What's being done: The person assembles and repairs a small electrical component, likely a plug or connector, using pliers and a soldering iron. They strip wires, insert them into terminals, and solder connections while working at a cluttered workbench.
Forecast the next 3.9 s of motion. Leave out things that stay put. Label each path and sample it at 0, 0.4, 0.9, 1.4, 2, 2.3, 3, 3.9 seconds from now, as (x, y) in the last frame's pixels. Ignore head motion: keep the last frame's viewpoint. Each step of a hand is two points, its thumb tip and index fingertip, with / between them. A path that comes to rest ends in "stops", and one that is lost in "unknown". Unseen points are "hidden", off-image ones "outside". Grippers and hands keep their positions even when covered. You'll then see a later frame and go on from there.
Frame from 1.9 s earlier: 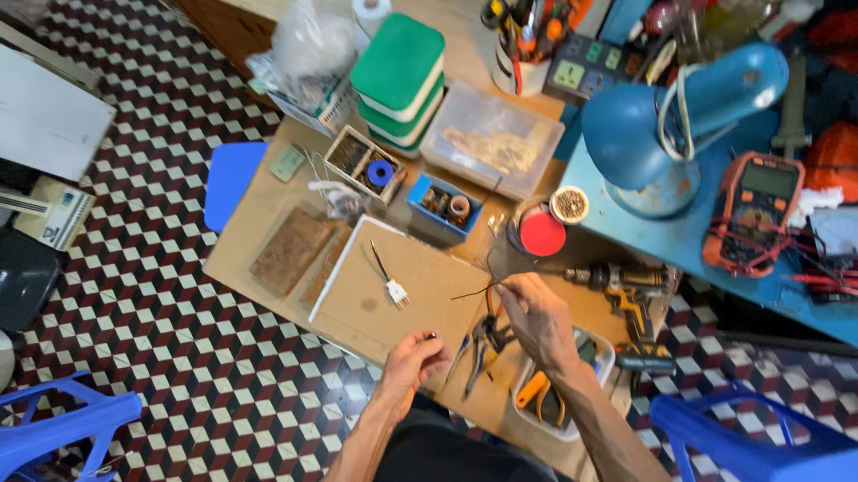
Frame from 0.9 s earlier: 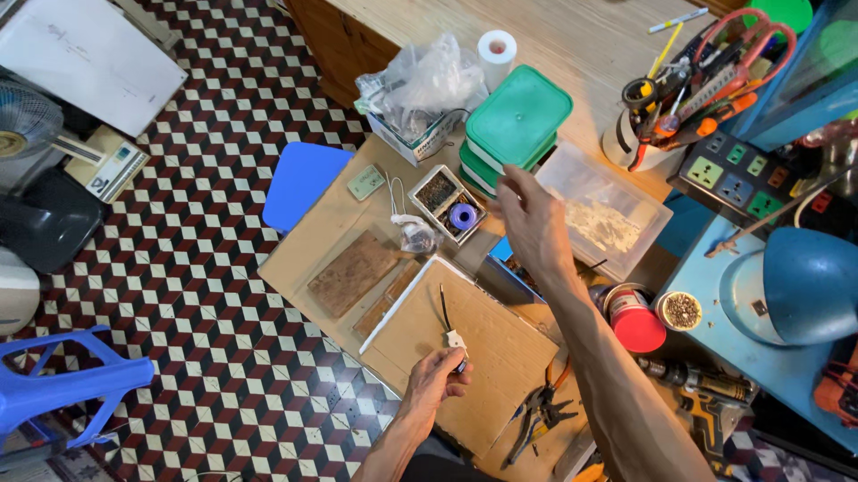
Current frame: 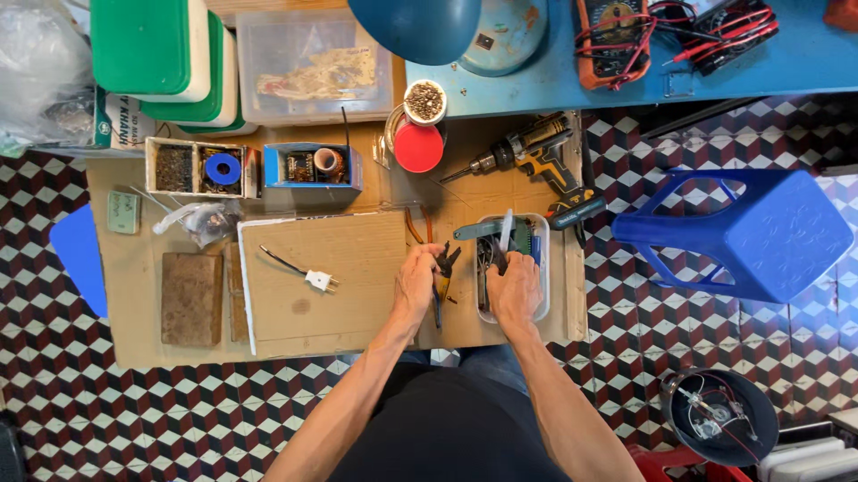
orange-handled knife: (504, 245) (544, 297) (533, 285) (534, 292) (490, 323) (463, 232) stops
yellow-handled pliers: hidden (521, 316) hidden hidden hidden (458, 294) stops
teal utility knife: (476, 230) (495, 236) (447, 255) (450, 249) (450, 249) hidden hidden hidden
dark square metal plate: hidden (508, 288) (508, 288) (503, 303) (432, 265) (439, 246) stops
left hand: (436, 245)/(446, 240) (478, 229)/(471, 239) (442, 269)/(444, 273) (492, 300)/(483, 273) (420, 263)/(417, 265) (414, 280)/(409, 278) (433, 306)/(427, 296) (486, 289)/(478, 296)
right hand: (484, 253)/(505, 246) (554, 264)/(537, 263) (516, 277)/(535, 258) (525, 298)/(530, 288) (472, 282)/(470, 286) (494, 280)/(495, 267) (510, 290)/(517, 288) (509, 301)/(516, 295)

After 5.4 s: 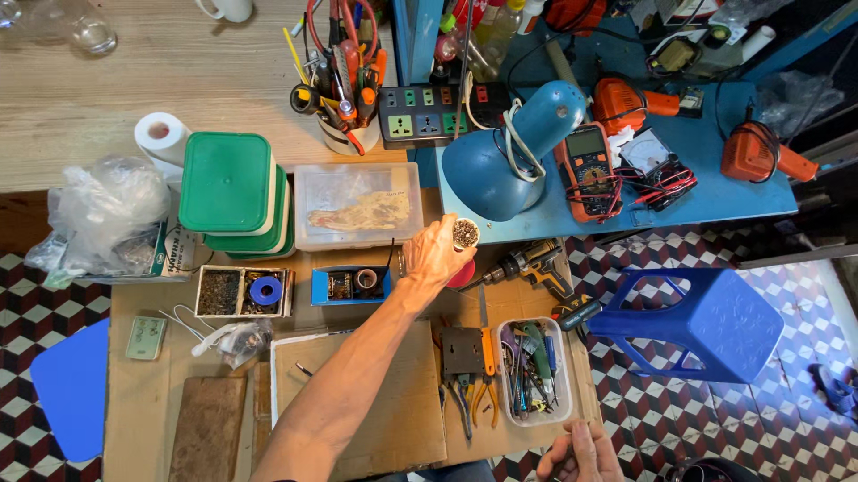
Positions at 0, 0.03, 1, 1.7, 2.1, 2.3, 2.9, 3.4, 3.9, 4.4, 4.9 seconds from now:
small black switch component: hidden hidden hidden (346, 352) (375, 365) (395, 338) (417, 293) (421, 285) (418, 285) (426, 283) (432, 278)
small white cup of metal bits: (464, 234) (465, 233) hidden (452, 232) (452, 232) (452, 232) (452, 232) (452, 232) (453, 232) (535, 226) (537, 221)
left hand: (475, 247)/(456, 218) (475, 246)/(456, 217) (470, 243)/(452, 229) (374, 334)/(350, 318) (405, 349)/(382, 329) (425, 328)/(401, 305) (427, 302)/(415, 281) (420, 287)/(425, 272) (408, 286)/(416, 271) (411, 281)/(427, 271) (420, 282)/(428, 272)
right hand: (582, 426)/(567, 425) (580, 423)/(563, 422) (485, 229)/(487, 225) (485, 225)/(480, 217) (504, 223)/(508, 220) (535, 212)/(539, 206) (498, 272)/(496, 258) (471, 292)/(469, 287) (439, 238)/(464, 234) (512, 230)/(550, 216) (515, 284)/(516, 272)

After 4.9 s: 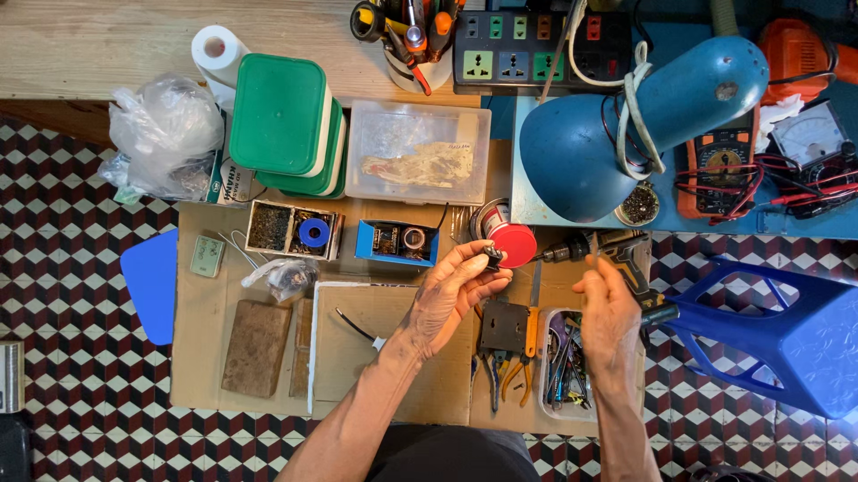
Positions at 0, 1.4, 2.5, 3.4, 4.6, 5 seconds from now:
small black switch component: (492, 256) (501, 220) hidden hidden hidden hidden
left hand: (477, 259)/(489, 247) (510, 227)/(510, 205) (522, 229)/(518, 202) (519, 232)/(516, 214) (525, 227)/(522, 204) (527, 225)/(523, 203)
right hand: (590, 275)/(593, 259) (536, 260)/(539, 236) (536, 247)/(531, 236) (525, 247)/(518, 246) stops

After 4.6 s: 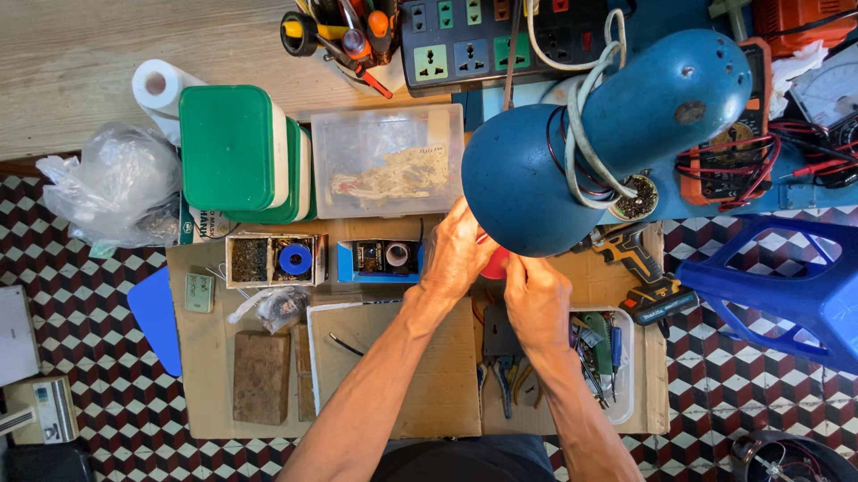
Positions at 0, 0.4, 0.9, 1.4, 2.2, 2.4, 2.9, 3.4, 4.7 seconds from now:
left hand: (508, 228)/(502, 203) (511, 226)/(503, 202) (502, 227)/(497, 205) (503, 231)/(498, 201) (507, 226)/(496, 196) (509, 224)/(499, 202) (504, 224)/(496, 203) (504, 226)/(497, 192) (483, 224)/(485, 211)
right hand: (515, 253)/(509, 253) (513, 246)/(507, 252) (535, 246)/(533, 242) (525, 260)/(522, 249) (514, 244)/(509, 244) (517, 253)/(512, 243) (521, 238)/(515, 237) (532, 260)/(527, 252) (549, 259)/(541, 243)

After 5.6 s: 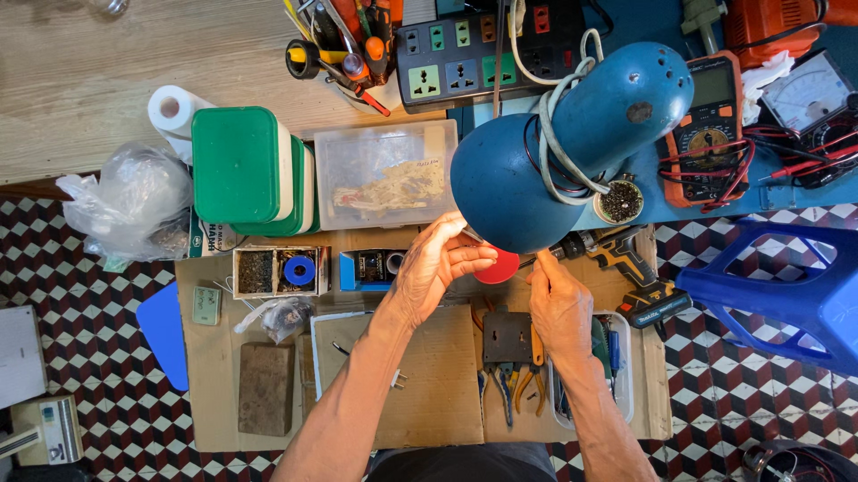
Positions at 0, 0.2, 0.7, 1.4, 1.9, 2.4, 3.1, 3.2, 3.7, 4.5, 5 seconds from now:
left hand: (454, 218)/(478, 218) (453, 215)/(477, 218) (458, 220)/(481, 215) (456, 213)/(482, 218) (452, 213)/(480, 230) (454, 209)/(481, 218) (458, 214)/(484, 217) (461, 218)/(482, 215) (459, 218)/(483, 214) (477, 237)/(474, 209) (478, 243)/(468, 212)

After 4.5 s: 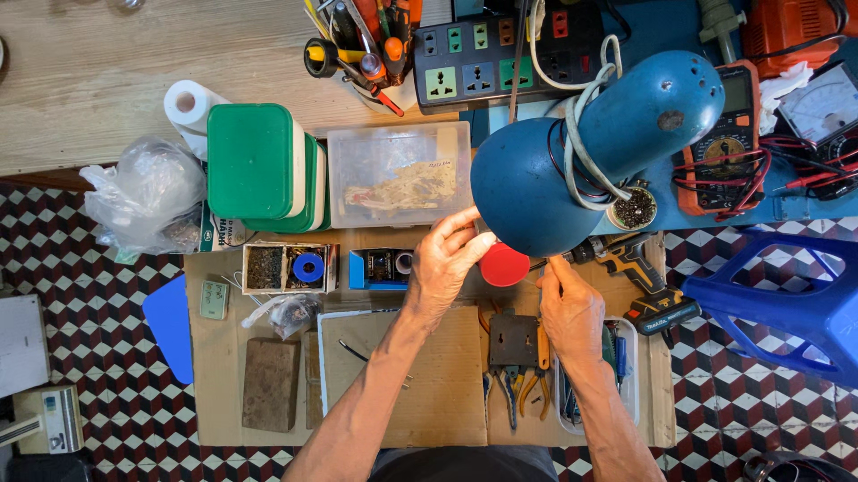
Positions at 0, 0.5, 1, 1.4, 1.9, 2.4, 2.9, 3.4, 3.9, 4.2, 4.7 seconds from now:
small black switch component: (483, 228) (483, 229) (484, 232) (484, 232) (473, 244) (475, 257) (478, 274) (476, 359) (476, 407) (476, 401) (495, 385)
left hand: (489, 239)/(486, 211) (489, 245)/(480, 213) (490, 248)/(478, 216) (491, 248)/(478, 218) (452, 233)/(477, 237) (453, 246)/(476, 255) (457, 265)/(482, 277) (457, 366)/(474, 337) (455, 402)/(484, 375) (460, 393)/(491, 374) (477, 394)/(492, 379)
right hand: (550, 269)/(545, 241) (551, 269)/(546, 243) (551, 270)/(547, 243) (553, 270)/(547, 242) (547, 235)/(549, 238) (542, 282)/(541, 267) (516, 349)/(514, 336) (530, 383)/(526, 365) (492, 421)/(492, 399) (491, 421)/(491, 403) (513, 383)/(501, 376)

